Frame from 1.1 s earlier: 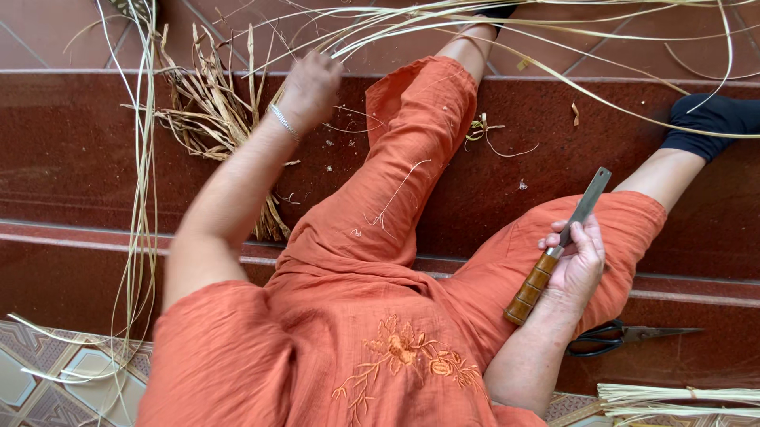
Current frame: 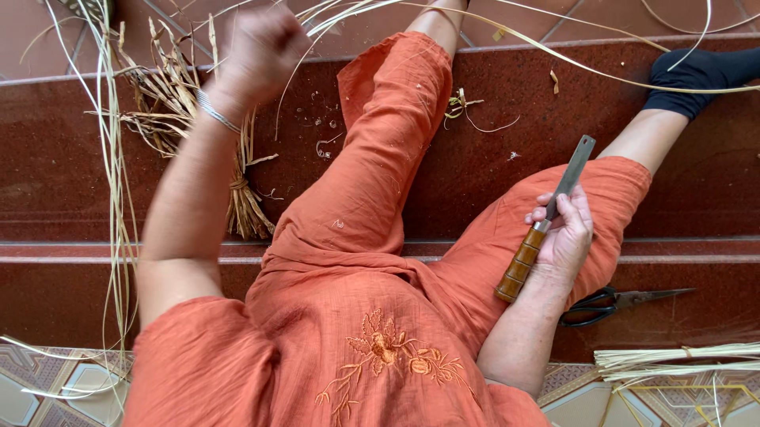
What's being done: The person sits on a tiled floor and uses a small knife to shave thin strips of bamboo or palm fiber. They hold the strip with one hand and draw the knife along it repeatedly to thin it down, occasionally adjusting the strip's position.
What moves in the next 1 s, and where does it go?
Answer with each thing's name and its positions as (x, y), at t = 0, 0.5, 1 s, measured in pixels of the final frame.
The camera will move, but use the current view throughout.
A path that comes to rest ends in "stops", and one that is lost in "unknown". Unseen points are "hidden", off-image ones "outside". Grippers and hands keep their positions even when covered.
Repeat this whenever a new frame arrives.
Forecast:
bunch of long thin bamboo strips: (338, 14) (372, 0) outside

